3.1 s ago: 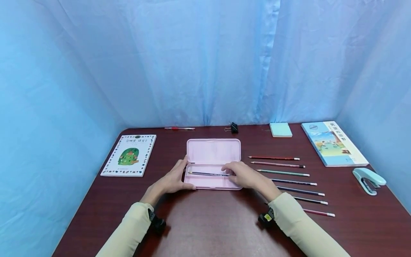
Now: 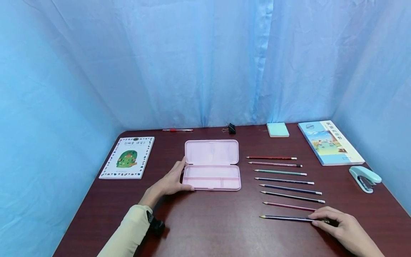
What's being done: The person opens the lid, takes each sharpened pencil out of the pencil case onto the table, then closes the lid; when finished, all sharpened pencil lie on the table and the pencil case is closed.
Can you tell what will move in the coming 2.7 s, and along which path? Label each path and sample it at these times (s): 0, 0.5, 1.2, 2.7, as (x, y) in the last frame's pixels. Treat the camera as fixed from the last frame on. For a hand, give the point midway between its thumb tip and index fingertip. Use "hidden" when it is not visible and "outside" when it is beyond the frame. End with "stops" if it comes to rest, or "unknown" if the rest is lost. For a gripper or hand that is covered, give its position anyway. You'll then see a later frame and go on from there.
right hand: (312, 216) (308, 208) (250, 154) (236, 171)

